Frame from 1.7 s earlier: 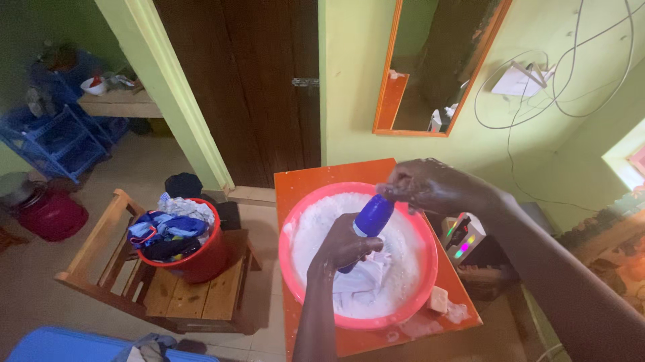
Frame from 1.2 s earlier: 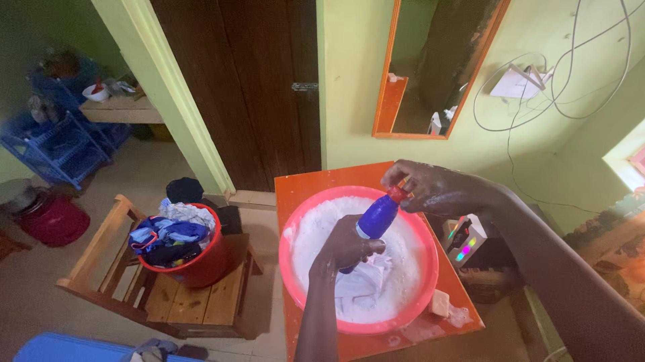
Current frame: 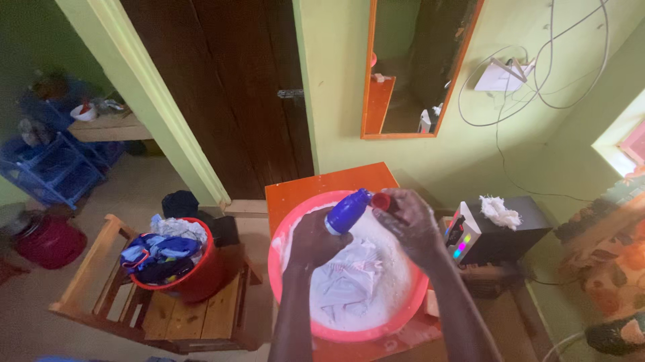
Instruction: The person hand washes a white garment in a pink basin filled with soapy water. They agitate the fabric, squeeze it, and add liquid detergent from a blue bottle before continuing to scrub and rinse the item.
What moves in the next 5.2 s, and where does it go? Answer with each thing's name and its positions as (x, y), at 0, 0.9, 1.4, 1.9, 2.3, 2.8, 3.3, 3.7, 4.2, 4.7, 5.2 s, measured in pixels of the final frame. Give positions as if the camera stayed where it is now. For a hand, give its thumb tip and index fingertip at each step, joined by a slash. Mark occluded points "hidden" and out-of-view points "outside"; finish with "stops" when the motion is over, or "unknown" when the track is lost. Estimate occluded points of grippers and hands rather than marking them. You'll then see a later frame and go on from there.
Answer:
blue detergent bottle: (336, 222) (328, 208) (327, 210) (328, 208) (329, 207) (329, 206) (329, 207) (328, 209) (328, 210) (332, 211) (344, 201)
red bottle cap: (381, 201) (380, 195) (376, 201) (377, 204) (378, 205) (378, 205) (377, 208) (375, 208) (374, 211) (377, 209) (405, 212)
left hand: (348, 237)/(343, 211) (330, 225)/(329, 209) (330, 225)/(330, 209) (325, 220)/(329, 209) (325, 218)/(327, 208) (323, 214)/(326, 207) (319, 214)/(324, 206) (320, 217)/(326, 206) (319, 215)/(324, 211) (336, 226)/(335, 213) (367, 205)/(355, 193)
right hand: (377, 214)/(382, 196) (373, 210)/(378, 190) (368, 213)/(374, 196) (368, 214)/(372, 199) (367, 215)/(371, 200) (367, 216)/(371, 201) (367, 217)/(371, 204) (365, 218)/(369, 205) (365, 220)/(370, 206) (369, 219)/(373, 209) (397, 221)/(403, 208)

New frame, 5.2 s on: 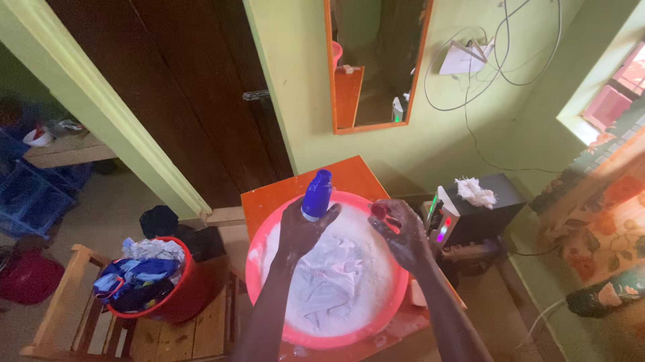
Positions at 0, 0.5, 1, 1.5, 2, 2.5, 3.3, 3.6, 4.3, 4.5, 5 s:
blue detergent bottle: (314, 206) (362, 188) (426, 177) (464, 173) (483, 158) (515, 158) (521, 177) (509, 183) (490, 186) (486, 187) (479, 187)
red bottle cap: (379, 210) (419, 204) (471, 201) (499, 195) (521, 177) (561, 175) (557, 197) (545, 201) (525, 199) (521, 194) (519, 187)
left hand: (338, 209)/(326, 197) (387, 184)/(373, 190) (452, 174)/(436, 174) (492, 177)/(481, 174) (509, 161)/(498, 158) (542, 160)/(522, 160) (541, 180)/(519, 184) (528, 185)/(508, 187) (508, 187)/(488, 188) (505, 187)/(486, 189) (496, 189)/(480, 191)
right hand: (371, 220)/(376, 206) (413, 213)/(419, 199) (466, 209)/(471, 196) (491, 204)/(497, 192) (514, 183)/(521, 173) (552, 182)/(559, 170) (552, 203)/(555, 194) (541, 207)/(544, 198) (521, 204)/(525, 198) (517, 199)/(521, 193) (515, 192)/(518, 184)

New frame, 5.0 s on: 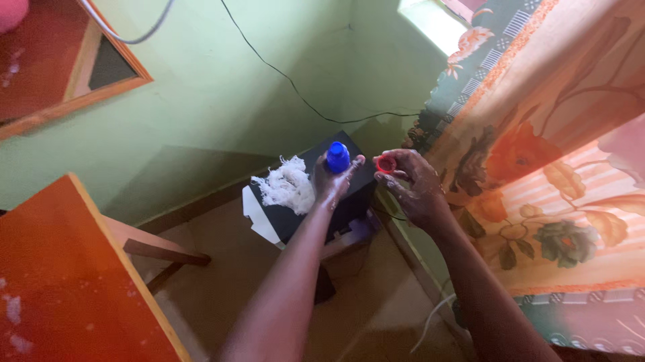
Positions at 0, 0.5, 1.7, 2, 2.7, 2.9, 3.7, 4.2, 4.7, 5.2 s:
blue detergent bottle: (337, 163) (335, 159) (352, 169) stops
red bottle cap: (385, 164) (392, 172) (397, 257) outside outside hidden hidden outside outside outside
left hand: (363, 159)/(343, 165) (358, 160)/(338, 155) (342, 235)/(412, 201) (288, 314)/(387, 277) outside outside outside outside outside outside
right hand: (380, 176)/(384, 158) (388, 187)/(392, 167) (390, 282)/(394, 244) outside outside unknown

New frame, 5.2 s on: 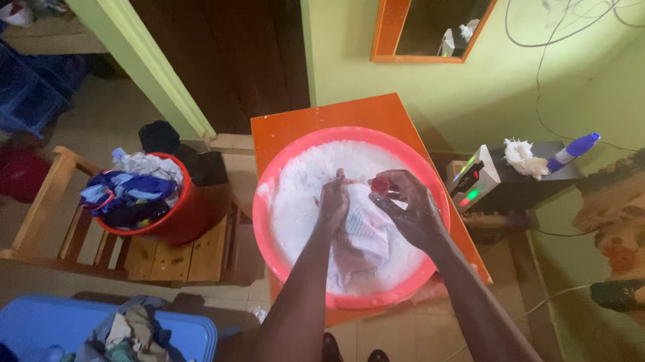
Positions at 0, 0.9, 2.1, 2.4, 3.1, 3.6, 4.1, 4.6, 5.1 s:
red bottle cap: (380, 185) (383, 184) (369, 183) (370, 180) (377, 178) (378, 179) (374, 180) (371, 173) (365, 169)
white striped garment: (360, 229) (350, 227) (346, 222) (351, 222) (349, 218) (345, 221) (341, 220) (342, 221) (349, 224)
left hand: (342, 172)/(356, 184) (331, 171)/(316, 176) (312, 192)/(311, 191) (326, 193)/(324, 194) (331, 218)/(319, 210) (329, 226)/(329, 221) (333, 226)/(332, 222) (325, 215)/(325, 212) (328, 218)/(328, 216)
right hand: (373, 197)/(379, 180) (378, 198)/(381, 181) (364, 195)/(367, 181) (364, 192)/(368, 178) (372, 192)/(376, 175) (374, 192)/(377, 176) (371, 192)/(375, 176) (366, 185)/(371, 168) (360, 181)/(366, 165)

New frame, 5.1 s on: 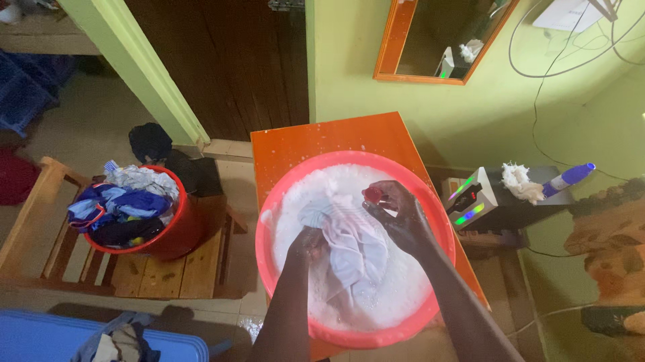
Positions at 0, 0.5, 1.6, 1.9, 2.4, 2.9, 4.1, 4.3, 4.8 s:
red bottle cap: (373, 195) (373, 198) (376, 214) (376, 214) (370, 215) (370, 212) (367, 215) (377, 204) (364, 221)
white striped garment: (348, 241) (342, 240) (349, 246) (350, 245) (352, 249) (352, 249) (358, 257) (356, 252) (347, 249)
left hand: (327, 236)/(327, 233) (326, 225)/(324, 217) (329, 228)/(336, 218) (329, 224)/(336, 217) (335, 223)/(343, 217) (327, 222)/(332, 217) (348, 241)/(349, 238) (344, 236)/(348, 232) (330, 227)/(330, 222)
right hand: (368, 207)/(373, 191) (367, 209)/(374, 193) (374, 226)/(377, 206) (376, 224)/(381, 204) (366, 229)/(371, 208) (370, 226)/(377, 203) (375, 230)/(368, 210) (376, 218)/(371, 198) (368, 236)/(364, 213)

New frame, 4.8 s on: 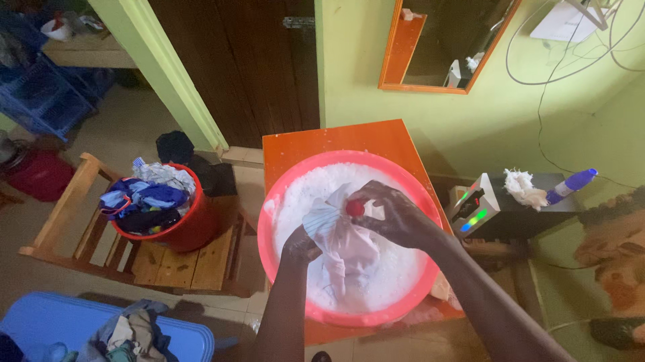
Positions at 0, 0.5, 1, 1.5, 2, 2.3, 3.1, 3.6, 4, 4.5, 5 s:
red bottle cap: (355, 208) (396, 201) (432, 201) (453, 225) (445, 253) (446, 254) (440, 256) (442, 260) (445, 267) stops
white striped garment: (345, 241) (351, 234) (371, 219) (378, 223) (373, 228) (373, 226) (371, 222) (374, 220) (378, 231) (353, 235) (330, 237)
left hand: (329, 219)/(330, 216) (330, 216)/(337, 211) (370, 206)/(378, 201) (384, 234)/(382, 229) (372, 251)/(368, 250) (372, 249)/(367, 249) (375, 244)/(370, 244) (378, 237)/(373, 237) (375, 224)/(382, 230) (318, 202)/(329, 205) (308, 214)/(317, 216)
right hand: (358, 222)/(355, 201) (388, 211)/(393, 198) (423, 210)/(434, 200) (444, 232)/(457, 225) (437, 258)/(447, 252) (435, 259)/(447, 255) (430, 259)/(444, 256) (438, 247)/(455, 243) (452, 217)/(459, 209) (379, 215)/(385, 218) (354, 198)/(359, 211)

